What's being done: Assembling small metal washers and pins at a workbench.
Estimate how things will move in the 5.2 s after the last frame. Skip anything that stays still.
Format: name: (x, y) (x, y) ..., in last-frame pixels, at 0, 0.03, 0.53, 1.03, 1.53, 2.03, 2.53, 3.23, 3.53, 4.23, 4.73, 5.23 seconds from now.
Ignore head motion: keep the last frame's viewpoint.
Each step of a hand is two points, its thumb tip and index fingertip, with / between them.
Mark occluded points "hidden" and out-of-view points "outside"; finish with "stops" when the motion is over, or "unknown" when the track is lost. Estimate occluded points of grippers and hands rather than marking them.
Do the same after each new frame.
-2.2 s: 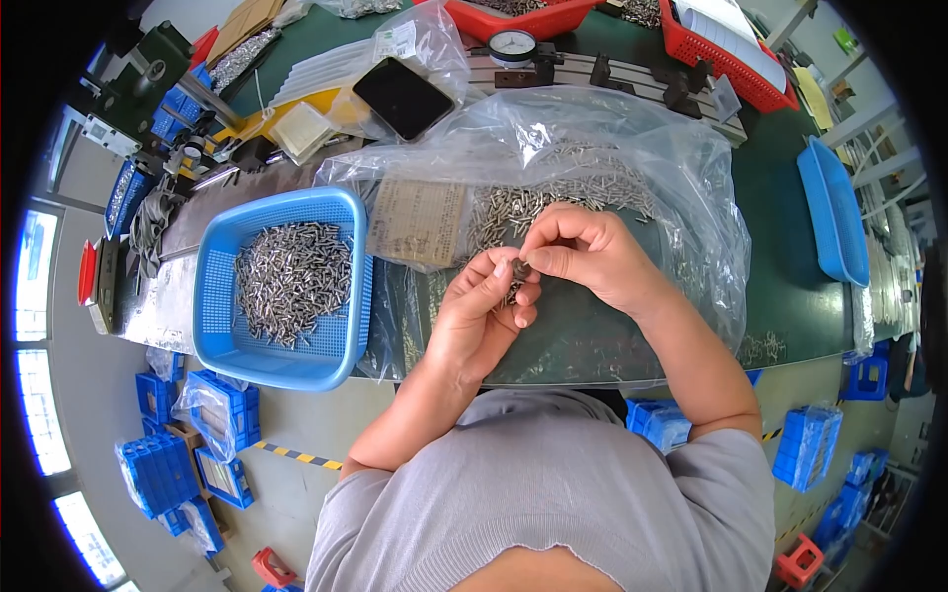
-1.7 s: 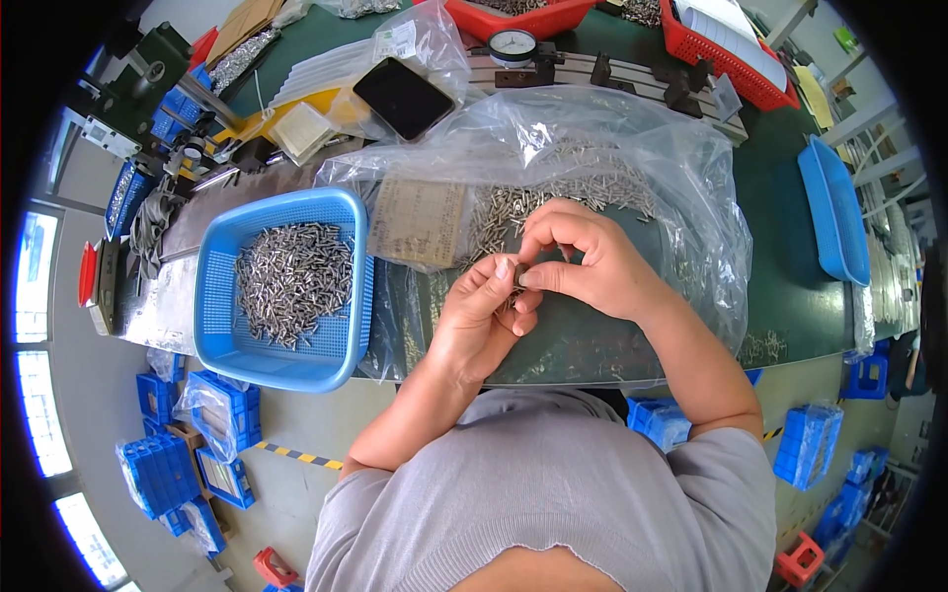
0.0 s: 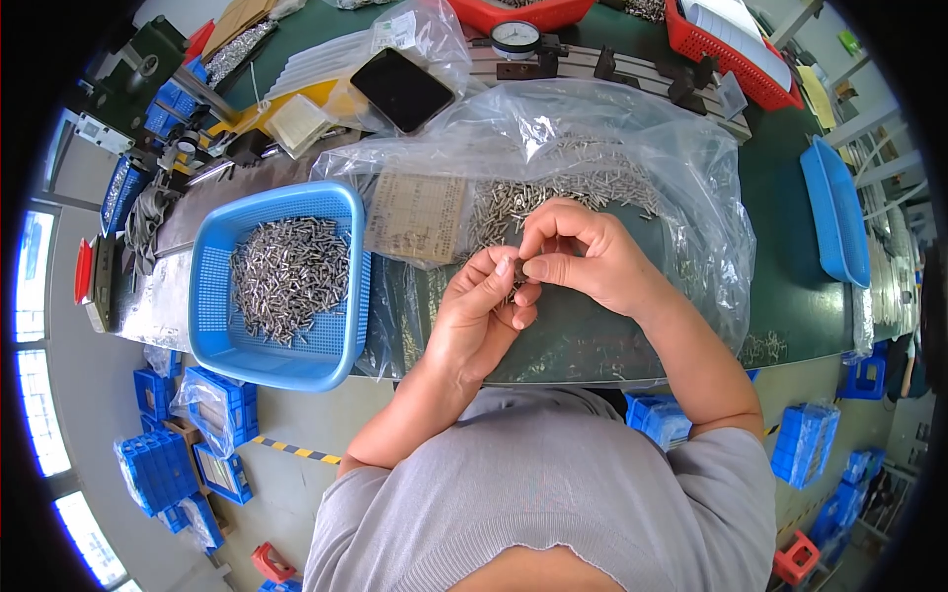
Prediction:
small metal pin: hidden hidden hidden hidden hidden hidden hidden (533, 245) (535, 241) (520, 266) (516, 265) hidden
left hand: (501, 260)/(518, 259) (501, 260)/(519, 259) (502, 261)/(517, 260) (503, 261)/(518, 259) (509, 258)/(527, 264) (496, 253)/(520, 247) (485, 249)/(514, 251) (476, 250)/(505, 252) (482, 249)/(509, 255) (498, 256)/(513, 258) (493, 252)/(519, 255) (481, 249)/(509, 242)
right hand: (530, 265)/(534, 259) (531, 267)/(534, 260) (532, 266)/(541, 262) (530, 265)/(542, 263) (533, 273)/(540, 258) (560, 219)/(559, 209) (552, 244)/(552, 230) (553, 247)/(552, 235) (552, 241)/(556, 234) (538, 265)/(548, 256) (532, 265)/(536, 247) (543, 244)/(539, 231)

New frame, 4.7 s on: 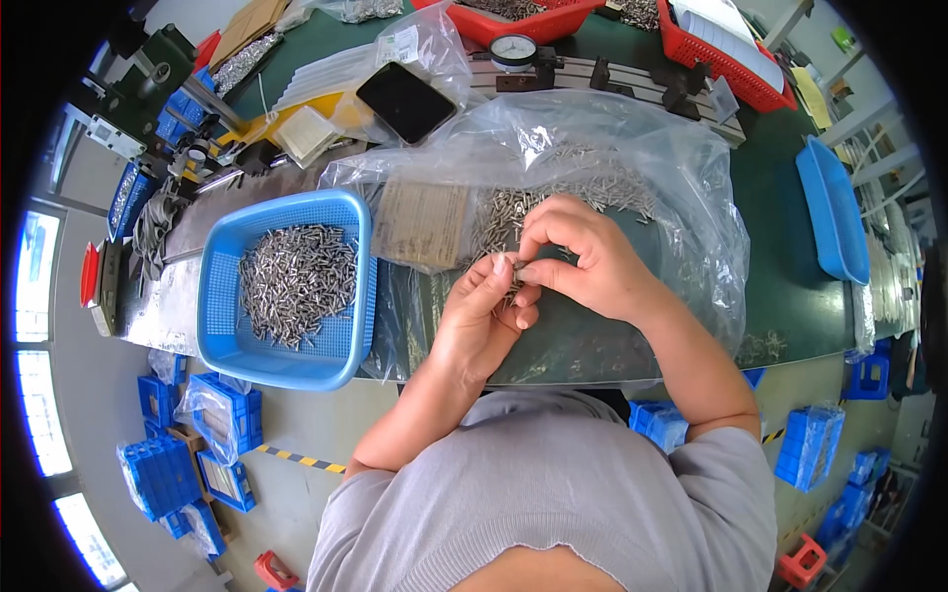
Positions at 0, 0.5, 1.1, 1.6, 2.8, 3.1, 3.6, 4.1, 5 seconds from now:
small metal pin: hidden (526, 244) (519, 262) (518, 271) hidden hidden hidden hidden hidden
small metal pin: hidden hidden hidden hidden (532, 254) (522, 264) (522, 266) (519, 274) hidden
right hand: (534, 268)/(537, 251) (545, 249)/(540, 236) (532, 264)/(538, 262) (527, 275)/(537, 263) (546, 250)/(554, 238) (531, 254)/(543, 257) (527, 265)/(545, 263) (524, 284)/(534, 263) (543, 251)/(540, 237)

